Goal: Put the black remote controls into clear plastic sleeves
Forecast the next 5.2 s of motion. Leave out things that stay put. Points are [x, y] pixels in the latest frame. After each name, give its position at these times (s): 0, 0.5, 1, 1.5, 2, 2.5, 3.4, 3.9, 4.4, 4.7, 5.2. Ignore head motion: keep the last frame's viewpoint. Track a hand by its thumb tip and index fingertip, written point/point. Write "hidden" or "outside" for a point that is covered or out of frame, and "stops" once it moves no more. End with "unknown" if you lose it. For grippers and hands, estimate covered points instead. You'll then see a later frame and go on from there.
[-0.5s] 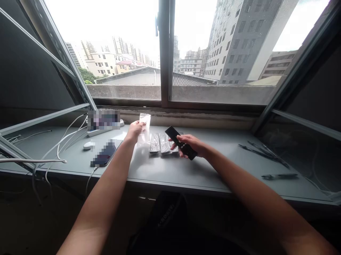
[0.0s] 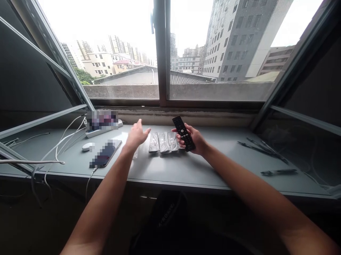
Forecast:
black remote control: [184, 133] [183, 131] [183, 132] [181, 130] [180, 131] [179, 133] [190, 139] [190, 140] [190, 144] stops
left hand: [151, 128]/[144, 121] [178, 116]/[180, 122] [170, 128]/[169, 131] [173, 136]/[170, 136] [176, 133]/[174, 134] [169, 125]/[172, 130] [168, 132]/[167, 133] [171, 133]/[169, 134] [170, 133]/[169, 134] [170, 131]/[169, 133] [176, 127]/[177, 131]
right hand: [183, 125]/[176, 129] [184, 125]/[176, 129] [186, 125]/[178, 127] [184, 125]/[179, 129] [179, 130]/[178, 129] [175, 136]/[176, 131] [186, 136]/[190, 131] [180, 143]/[180, 134] [184, 153]/[182, 147] [182, 151]/[185, 149] [178, 137]/[183, 137]

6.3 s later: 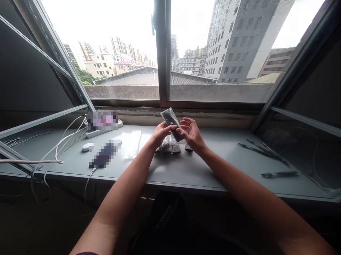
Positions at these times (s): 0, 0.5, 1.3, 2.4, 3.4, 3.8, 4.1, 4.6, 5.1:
black remote control: [174, 126] [173, 133] [175, 137] [181, 142] [192, 130] [188, 133] [182, 142] [182, 148] [183, 143]
clear plastic sleeve: [173, 124] [172, 132] [174, 134] [172, 132] [160, 124] [161, 125] [163, 131] [161, 136] [155, 136]
left hand: [176, 126]/[175, 124] [165, 119]/[170, 122] [167, 119]/[173, 124] [174, 124]/[176, 129] [153, 120]/[155, 121] [158, 121]/[160, 123] [162, 121]/[166, 122] [155, 122]/[162, 122] [155, 127]/[153, 123]
right hand: [178, 130]/[182, 120] [172, 142]/[173, 143] [173, 141]/[175, 143] [172, 139]/[175, 142] [183, 126]/[182, 128] [179, 131]/[176, 131] [175, 144]/[169, 144] [176, 153]/[167, 151] [177, 146]/[168, 144]

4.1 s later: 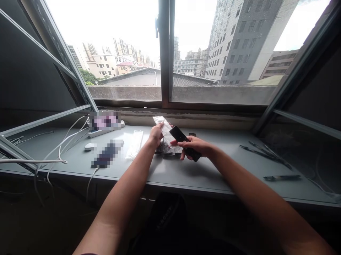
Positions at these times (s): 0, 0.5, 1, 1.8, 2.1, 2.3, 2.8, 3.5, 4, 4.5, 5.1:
black remote control: [185, 143] [184, 149] [185, 144] [185, 141] [189, 136] [190, 131] [191, 130] [190, 129] [190, 129] [186, 129] [187, 130]
clear plastic sleeve: [166, 132] [164, 137] [157, 136] [140, 143] stops
left hand: [164, 122]/[168, 123] [158, 122]/[164, 123] [157, 127]/[155, 124] [149, 140]/[140, 134] [148, 137]/[143, 133] [153, 134]/[147, 127] [175, 126]/[176, 122] [172, 129]/[175, 127] stops
right hand: [177, 145]/[171, 145] [178, 154]/[169, 152] [179, 147]/[170, 145] [178, 136]/[173, 141] [188, 126]/[177, 133] [189, 123]/[182, 128] [192, 123]/[185, 126] [192, 123]/[187, 125] [193, 123]/[187, 125] [191, 125]/[186, 127] [180, 134]/[180, 130]

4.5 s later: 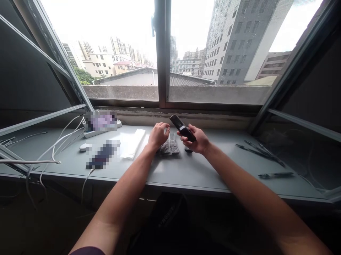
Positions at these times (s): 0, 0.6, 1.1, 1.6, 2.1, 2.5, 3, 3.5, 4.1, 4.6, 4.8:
black remote control: [183, 128] [184, 130] [181, 134] [184, 132] [182, 130] [180, 135] [181, 143] [182, 142] [182, 143] [183, 141] [183, 145]
left hand: [168, 128]/[171, 127] [168, 128]/[170, 127] [168, 128]/[170, 127] [167, 127]/[168, 124] [167, 127]/[168, 125] [170, 129]/[172, 128] [175, 136]/[177, 135] [181, 141]/[181, 140] [179, 139]/[180, 139] [173, 134]/[176, 131] [168, 130]/[171, 124]
right hand: [187, 124]/[183, 127] [177, 134]/[177, 129] [176, 134]/[173, 131] [181, 127]/[182, 126] [178, 131]/[179, 127] [179, 132]/[180, 121] [179, 140]/[176, 136] [181, 139]/[179, 135] [180, 139]/[178, 138] [176, 139]/[176, 137] [170, 155]/[170, 148]

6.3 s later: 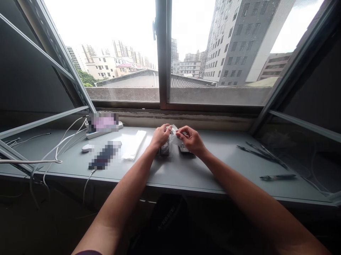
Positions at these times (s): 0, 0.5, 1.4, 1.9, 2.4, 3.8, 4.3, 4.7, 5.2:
black remote control: [173, 135] [172, 128] [174, 137] [175, 138] [177, 141] [178, 139] [180, 140] [180, 141] [181, 143]
clear plastic sleeve: [173, 133] [171, 127] [174, 138] [176, 140] [175, 138] [173, 132] [174, 131] [172, 130] [170, 128]
left hand: [171, 126]/[171, 127] [174, 125]/[160, 117] [166, 119]/[167, 126] [169, 121]/[169, 127] [170, 121]/[174, 129] [170, 120]/[172, 127] [171, 122]/[169, 131] [171, 121]/[171, 130] [172, 122]/[175, 130]
right hand: [176, 134]/[179, 135] [177, 131]/[180, 125] [172, 141]/[173, 143] [172, 141]/[173, 142] [173, 139]/[175, 141] stops

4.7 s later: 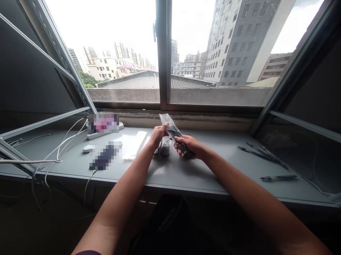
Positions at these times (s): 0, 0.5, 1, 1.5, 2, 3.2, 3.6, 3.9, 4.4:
black remote control: [180, 142] [181, 144] [182, 145] [184, 147] [188, 137] [182, 149] stops
clear plastic sleeve: [172, 130] [171, 129] [168, 127] [168, 128] [161, 126] [158, 128] stops
left hand: [171, 122]/[171, 131] [172, 122]/[175, 130] [171, 122]/[172, 129] [171, 123]/[172, 129] [161, 121]/[162, 124] [152, 120]/[157, 121] stops
right hand: [174, 138]/[176, 140] [174, 139]/[174, 140] [174, 139]/[175, 140] [174, 137]/[176, 139] [181, 128]/[178, 127] [172, 145]/[167, 144] stops

